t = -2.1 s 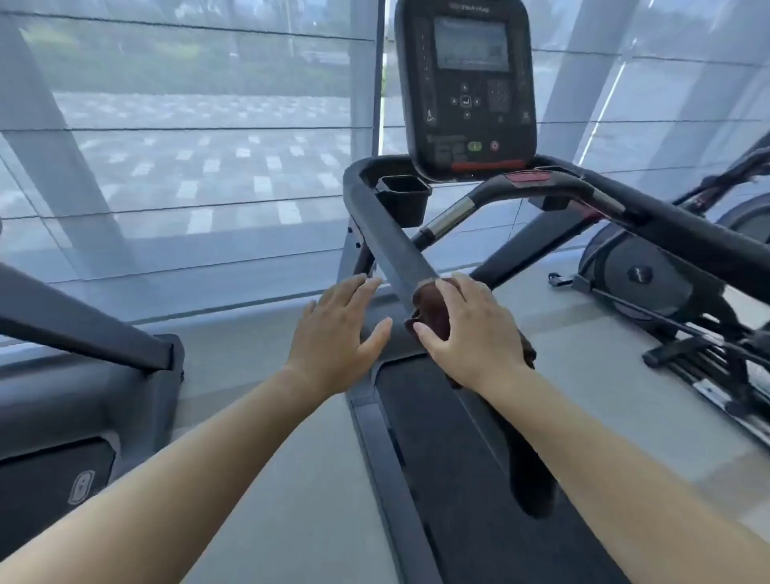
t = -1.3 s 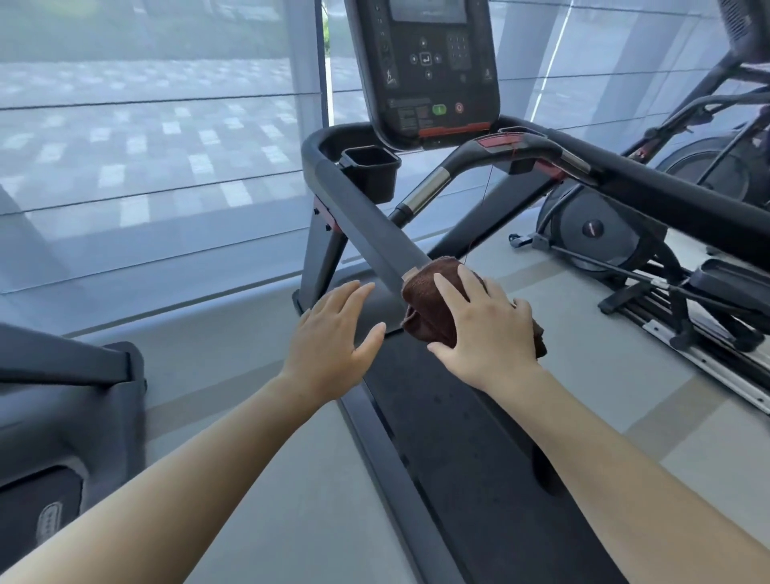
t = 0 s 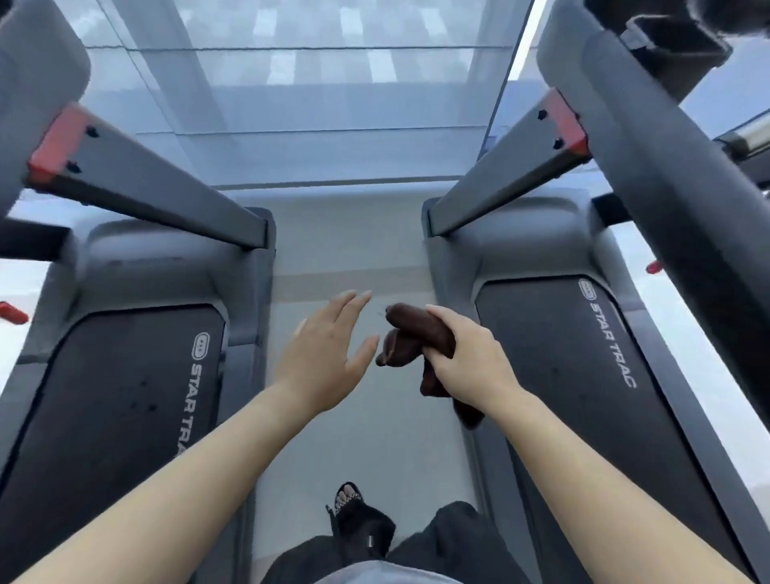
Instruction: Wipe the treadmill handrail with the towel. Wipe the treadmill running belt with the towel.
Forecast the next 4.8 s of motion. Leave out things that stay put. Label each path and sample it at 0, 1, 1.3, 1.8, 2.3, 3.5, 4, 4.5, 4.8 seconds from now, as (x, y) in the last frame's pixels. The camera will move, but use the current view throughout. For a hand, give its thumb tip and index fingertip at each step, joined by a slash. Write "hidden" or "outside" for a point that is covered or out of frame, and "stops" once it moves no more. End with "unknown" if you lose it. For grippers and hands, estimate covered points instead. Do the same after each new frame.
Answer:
brown towel: (426, 342) (455, 247) (462, 273) (489, 306) (516, 312) (516, 295) (504, 291) stops
left hand: (373, 331)/(366, 288) (425, 236)/(434, 217) (443, 261)/(452, 245) (471, 302)/(479, 290) (493, 302)/(502, 293) (485, 277)/(489, 274) stops
right hand: (430, 348)/(417, 310) (462, 253)/(455, 234) (467, 280)/(463, 260) (492, 309)/(492, 298) (519, 315)/(524, 304) (507, 298)/(521, 288) (496, 293)/(511, 283) (488, 296)/(503, 283) (494, 288)/(508, 280)

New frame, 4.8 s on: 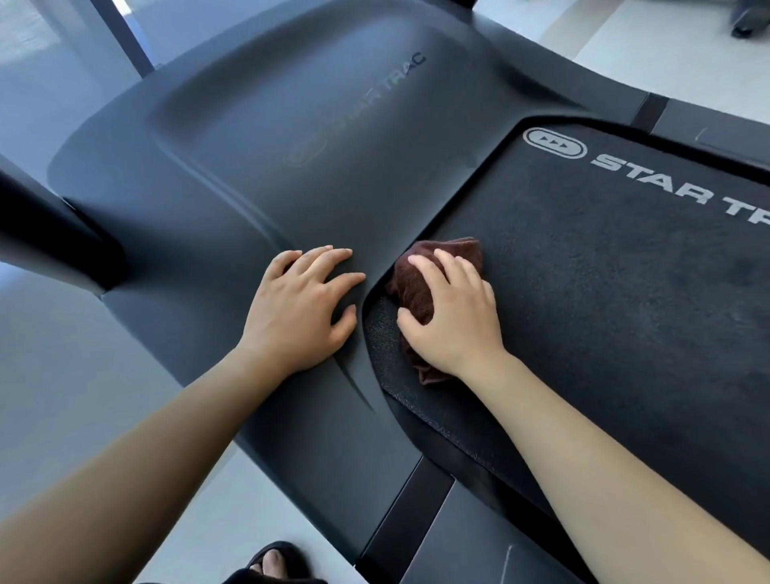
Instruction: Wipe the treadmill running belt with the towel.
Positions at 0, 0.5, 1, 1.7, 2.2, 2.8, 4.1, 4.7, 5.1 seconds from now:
brown towel: (421, 296) (403, 308) (426, 310) (490, 194) (518, 142) (550, 199) (650, 235) (622, 156) (636, 225)
left hand: (348, 306)/(354, 279) (345, 307)/(351, 285) (363, 287)/(368, 246) (452, 187)/(466, 158) (479, 149)/(490, 124) (492, 175)/(496, 143) (537, 213)/(526, 182) (548, 211)/(533, 181) (550, 210)/(533, 181)
right hand: (399, 308)/(411, 256) (386, 324)/(400, 268) (412, 321)/(427, 272) (478, 192)/(503, 163) (510, 138)/(534, 116) (537, 198)/(562, 166) (639, 235)/(669, 202) (616, 153)/(638, 131) (628, 229)/(644, 193)

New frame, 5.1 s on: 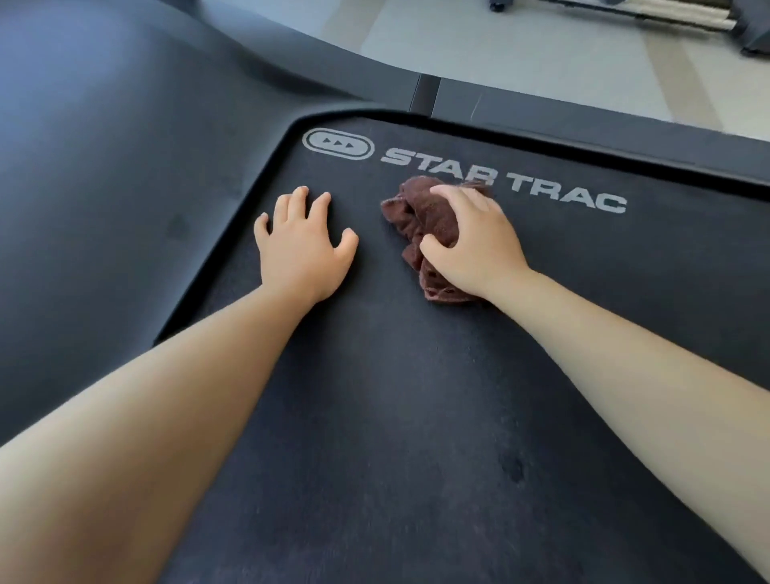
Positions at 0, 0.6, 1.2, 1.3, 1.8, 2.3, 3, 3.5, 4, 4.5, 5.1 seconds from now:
brown towel: (433, 226) (372, 371) (364, 485) (397, 495) (558, 429) (533, 457) (512, 284) (487, 192) (491, 178) (549, 215) (587, 248)
left hand: (346, 227)/(322, 195) (257, 384)/(253, 331) (278, 399)/(275, 341) (314, 397)/(314, 342) (410, 405)/(416, 348) (419, 399)/(422, 342) (451, 258)/(443, 217) (440, 194)/(428, 162) (440, 194)/(424, 160) (497, 232)/(492, 197) (501, 231)/(494, 197)
right hand: (425, 233)/(431, 189) (352, 380)/(371, 316) (346, 521)/(364, 429) (376, 527)/(400, 437) (541, 430)/(579, 368) (495, 483)/(527, 386) (495, 287)/(519, 235) (475, 191)/(494, 152) (479, 179)/(496, 139) (535, 216)/(557, 178) (574, 254)/(594, 206)

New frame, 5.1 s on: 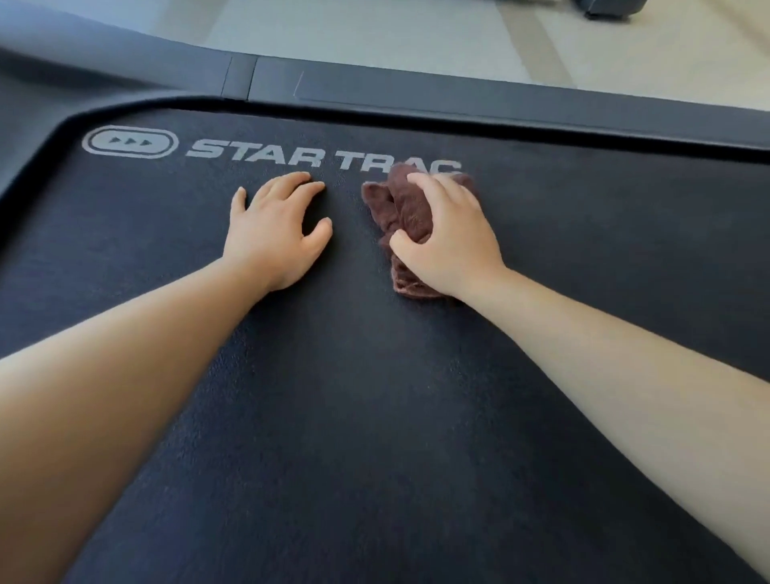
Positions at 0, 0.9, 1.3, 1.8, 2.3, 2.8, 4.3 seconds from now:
brown towel: (411, 219) (454, 264) (506, 278) (449, 162) (468, 176) (565, 319) (630, 343)
left hand: (326, 216)/(318, 180) (391, 314)/(367, 265) (428, 273)/(421, 230) (424, 233)/(409, 192) (422, 234)/(408, 192) (455, 306)/(438, 262) (524, 341)/(511, 290)
right hand: (396, 228)/(411, 174) (436, 276)/(460, 218) (490, 282)/(511, 229) (437, 162)/(449, 127) (457, 184)/(469, 141) (554, 328)/(561, 271) (619, 351)/(635, 293)

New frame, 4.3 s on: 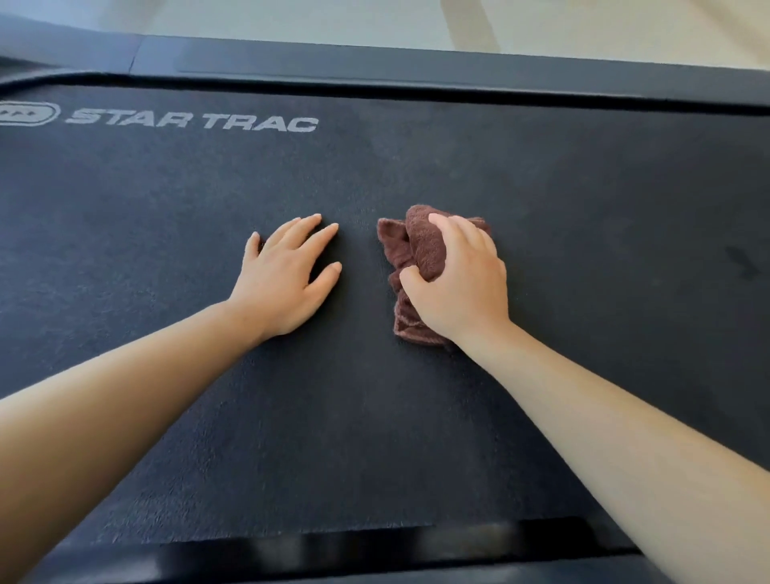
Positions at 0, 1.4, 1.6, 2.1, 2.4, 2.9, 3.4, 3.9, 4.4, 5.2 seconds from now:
brown towel: (423, 258) (394, 152) (437, 181) (424, 127) (422, 116) (477, 215) (497, 306) (485, 348) (552, 313) (534, 239)
left hand: (335, 261)/(334, 221) (338, 174)/(326, 142) (352, 171)/(343, 144) (371, 166)/(364, 141) (371, 168)/(364, 142) (366, 179)/(368, 157) (399, 306)/(396, 260) (393, 305)/(395, 259) (458, 309)/(451, 265) (482, 286)/(463, 246)
right hand: (408, 263)/(430, 214) (381, 156)/(391, 117) (423, 186)/(440, 145) (411, 126)/(424, 96) (410, 117)/(422, 86) (464, 221)/(482, 178) (481, 312)/(503, 261) (468, 355)/(491, 299) (540, 318)/(558, 264) (523, 246)/(532, 200)

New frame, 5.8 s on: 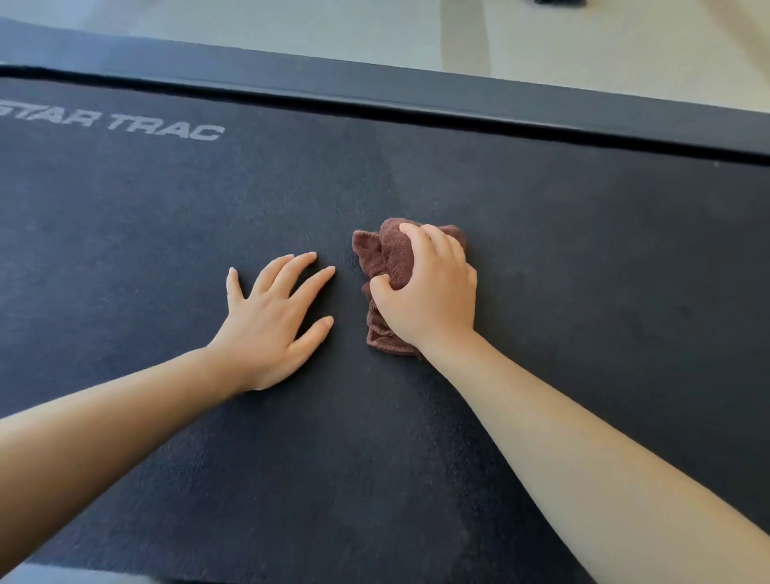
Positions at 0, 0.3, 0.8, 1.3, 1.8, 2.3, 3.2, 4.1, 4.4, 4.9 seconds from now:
brown towel: (397, 267) (407, 210) (391, 138) (434, 229) (455, 183) (469, 209) (506, 259) (534, 404) (515, 410) (469, 448)
left hand: (331, 316)/(331, 265) (351, 222)/(340, 184) (353, 182)/(339, 147) (369, 204)/(349, 170) (397, 220)/(384, 183) (400, 213)/(386, 179) (409, 221)/(395, 187) (425, 310)/(415, 261) (422, 308)/(416, 261) (370, 321)/(377, 279)
right hand: (380, 271)/(401, 225) (392, 211)/(412, 172) (376, 140)/(385, 113) (417, 235)/(434, 191) (443, 183)/(458, 153) (454, 211)/(473, 175) (492, 264)/(509, 218) (516, 414)/(545, 353) (493, 416)/(527, 355) (451, 470)/(478, 391)

